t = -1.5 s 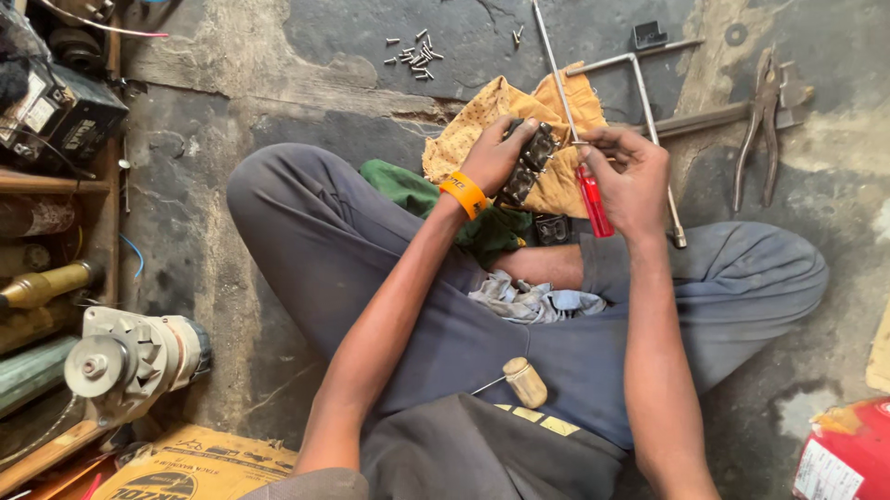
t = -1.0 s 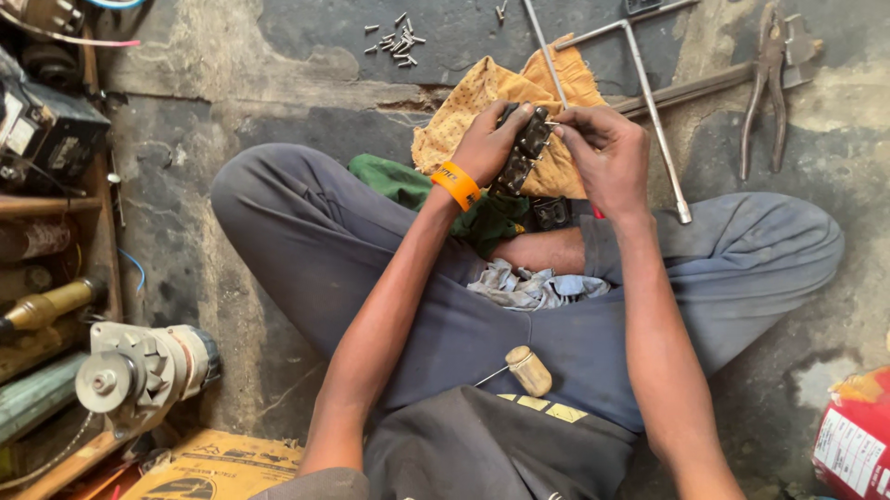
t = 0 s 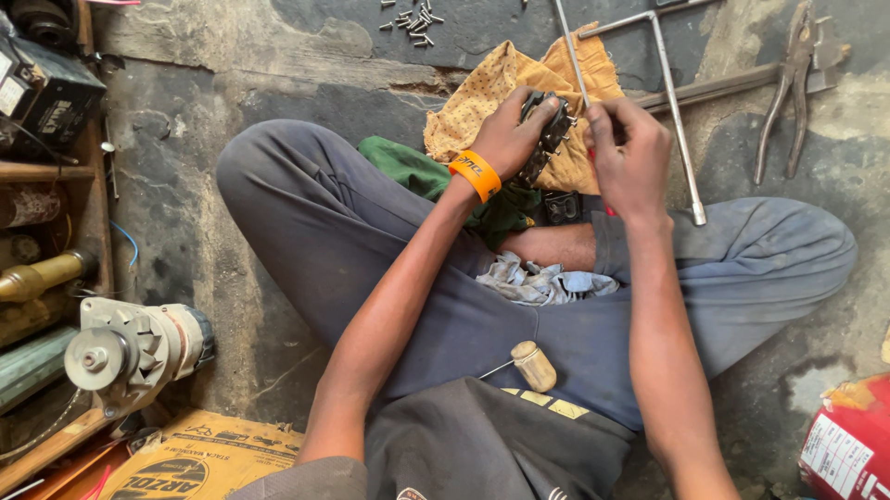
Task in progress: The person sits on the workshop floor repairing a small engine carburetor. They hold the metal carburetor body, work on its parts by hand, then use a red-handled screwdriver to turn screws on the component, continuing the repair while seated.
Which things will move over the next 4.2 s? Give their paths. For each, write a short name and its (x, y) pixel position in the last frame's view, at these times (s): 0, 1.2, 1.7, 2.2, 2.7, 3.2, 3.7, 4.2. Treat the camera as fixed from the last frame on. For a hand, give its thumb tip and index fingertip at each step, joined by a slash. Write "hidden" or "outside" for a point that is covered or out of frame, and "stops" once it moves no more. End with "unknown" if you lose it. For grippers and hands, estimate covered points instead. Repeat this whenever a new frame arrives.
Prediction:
black carburetor body: (545, 136) (556, 135) (561, 122) (582, 111) (649, 105) (602, 28) (565, 66) (540, 100)
red-handled screwdriver: (583, 92) (590, 95) (592, 93) (592, 83) (630, 71) (620, 52) (610, 35) (588, 89)
left hand: (555, 100)/(542, 105) (565, 103)/(545, 108) (577, 110)/(559, 90) (573, 126)/(573, 93) (632, 114)/(651, 93) (627, 19)/(576, 13) (557, 31)/(531, 32) (535, 46)/(549, 53)
right hand: (591, 109)/(590, 119) (591, 113)/(592, 118) (588, 119)/(592, 116) (613, 114)/(609, 142) (680, 102)/(693, 139) outside (583, 41)/(581, 13) (590, 91)/(587, 91)

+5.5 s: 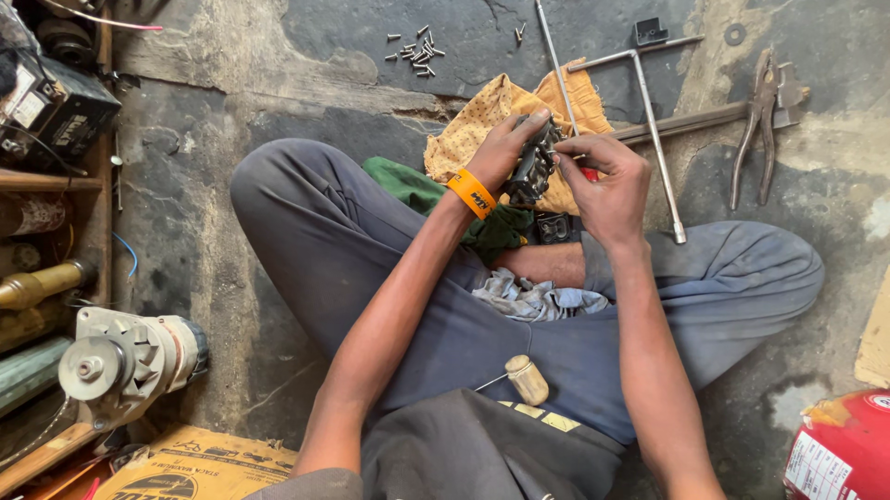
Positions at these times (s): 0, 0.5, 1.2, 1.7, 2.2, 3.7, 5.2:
black carburetor body: (533, 161) (535, 157) (536, 154) (542, 154) (548, 153) stops
left hand: (540, 111)/(550, 129) (547, 115)/(546, 123) (546, 110)/(548, 120) (554, 112)/(550, 121) (563, 113)/(555, 118) (564, 106)/(554, 119) (564, 105)/(562, 114)
right hand: (559, 157)/(560, 144) (557, 158)/(558, 146) (565, 148)/(566, 147) (567, 151)/(570, 144) (571, 144)/(576, 160) (572, 153)/(575, 141) (571, 156)/(576, 148)

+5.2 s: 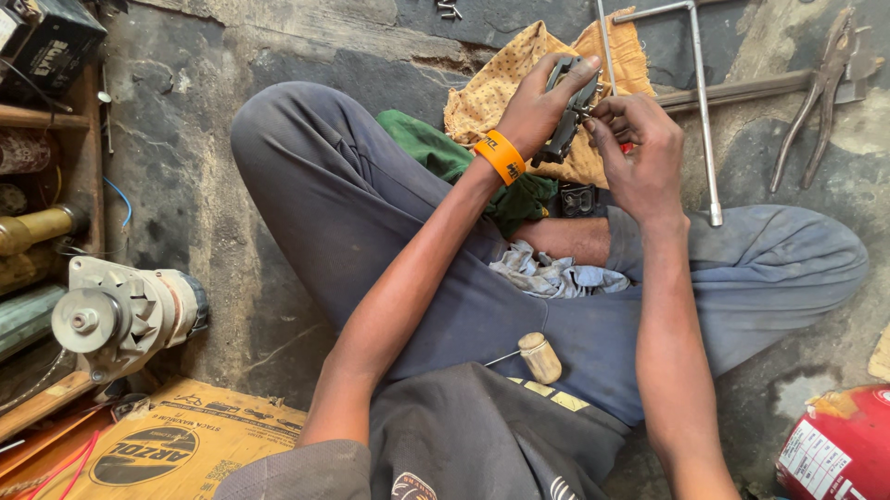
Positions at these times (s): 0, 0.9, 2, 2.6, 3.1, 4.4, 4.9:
black carburetor body: (569, 111) (571, 116) (570, 117) (578, 108) (563, 112) (479, 55) outside
red-handled screwdriver: (610, 72) (611, 73) (612, 73) (611, 73) (610, 83) (618, 49) (614, 76)
left hand: (590, 64)/(585, 74) (572, 54)/(586, 71) (580, 56)/(584, 79) (592, 62)/(587, 54) (588, 90)/(570, 74) (509, 28)/outside outside
right hand: (592, 121)/(598, 112) (594, 125)/(600, 107) (595, 121)/(600, 112) (599, 111)/(602, 110) (600, 114)/(593, 125) (635, 113)/(626, 108) (664, 146)/(679, 118)

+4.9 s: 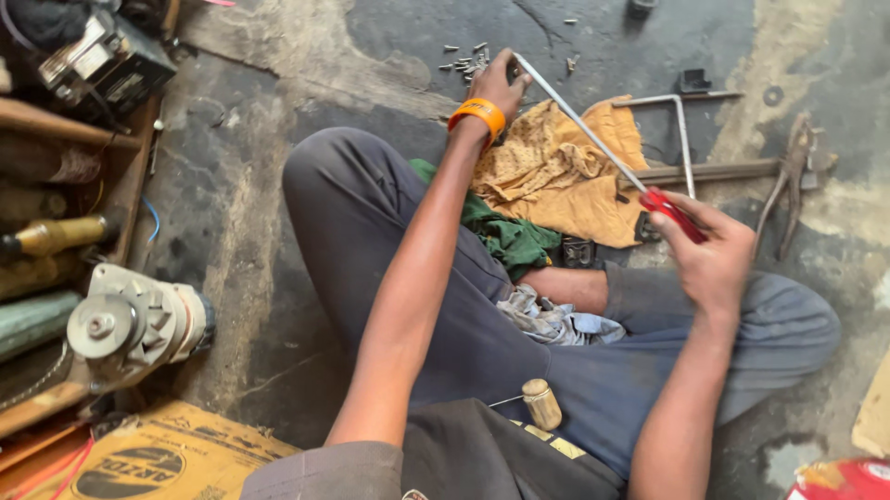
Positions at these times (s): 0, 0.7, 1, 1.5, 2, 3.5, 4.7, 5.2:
black carburetor body: (510, 74) (508, 76) (509, 80) (514, 80) (513, 82) (529, 112) (524, 130) (526, 125)
red-handled screwdriver: (609, 153) (620, 166) (623, 169) (620, 174) (620, 167) (626, 214) (582, 259) (602, 245)
left hand: (534, 72)/(518, 64) (520, 78)/(518, 62) (523, 80)/(520, 64) (528, 87)/(521, 67) (527, 91)/(519, 71) (535, 133)/(528, 99) (527, 143)/(527, 118) (541, 140)/(525, 111)
right hand: (654, 218)/(667, 194) (674, 227)/(685, 206) (668, 235)/(686, 207) (667, 237)/(679, 215) (680, 225)/(688, 207) (667, 293)/(684, 262) (628, 324)/(599, 318) (634, 328)/(651, 301)

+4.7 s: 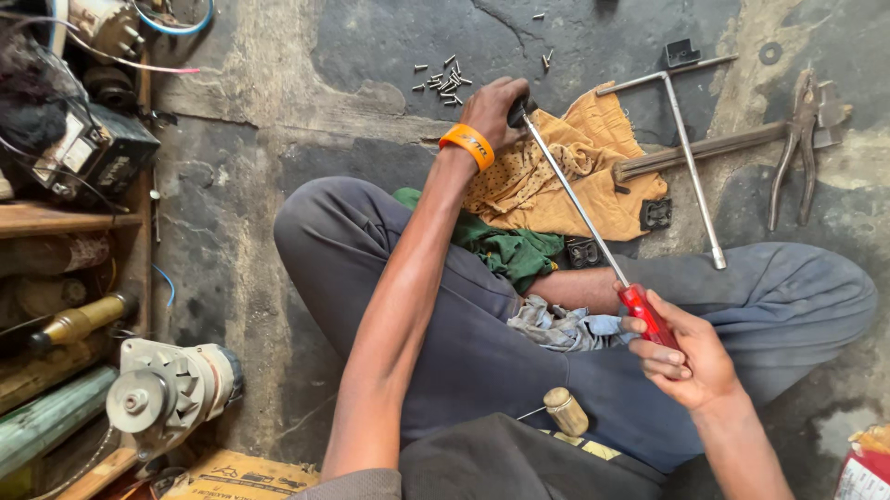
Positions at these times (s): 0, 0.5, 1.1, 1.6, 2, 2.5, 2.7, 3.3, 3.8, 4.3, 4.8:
red-handled screwdriver: (597, 236) (615, 220) (613, 250) (623, 226) (603, 244) (576, 260) (588, 240) (577, 258) (580, 248) (576, 262) (570, 247)
left hand: (523, 125)/(518, 99) (536, 120)/(515, 93) (532, 131)/(524, 106) (542, 124)/(521, 93) (537, 123)/(523, 101) (528, 124)/(513, 104) (529, 120)/(518, 94) (526, 134)/(512, 111) (527, 128)/(511, 109) (525, 134)/(512, 116) (521, 130)/(505, 113)
right hand: (654, 295)/(624, 293) (660, 299)/(674, 270) (681, 313)/(644, 313) (665, 301)/(683, 272) (648, 323)/(652, 285) (603, 332)/(594, 319) (617, 322)/(635, 291) (634, 330)/(596, 328) (608, 328)/(623, 306) (626, 333)/(603, 319) (599, 324)/(613, 298)

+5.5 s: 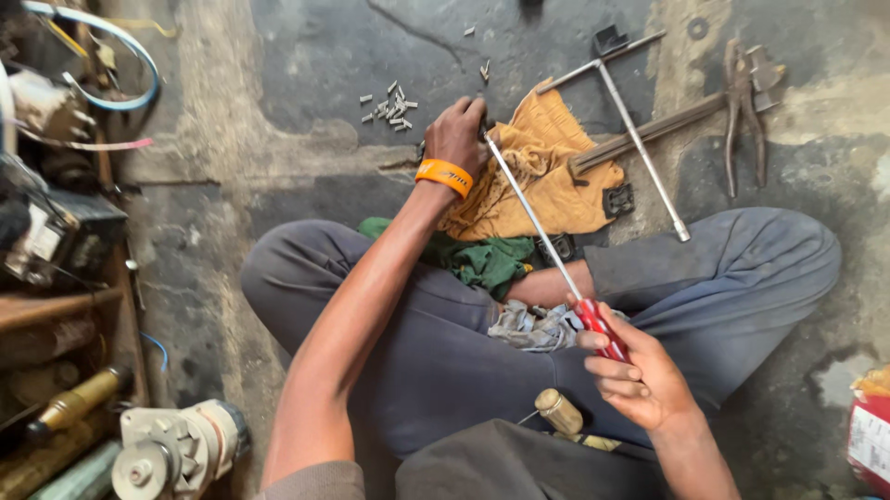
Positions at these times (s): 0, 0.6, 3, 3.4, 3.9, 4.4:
black carburetor body: (481, 131) (478, 89) (480, 77) (476, 91) (480, 95) (490, 96)
red-handled screwdriver: (552, 251) (572, 220) (566, 173) (576, 195) (580, 201) (591, 203)
left hand: (499, 136)/(480, 119) (492, 113)/(471, 64) (477, 114)/(468, 49) (469, 122)/(467, 68) (469, 122)/(468, 71) (475, 124)/(477, 70)
right hand: (608, 311)/(578, 307) (610, 272)/(620, 240) (599, 197)/(597, 196) (628, 237)/(635, 217) (631, 250)/(649, 227) (640, 255)/(659, 237)

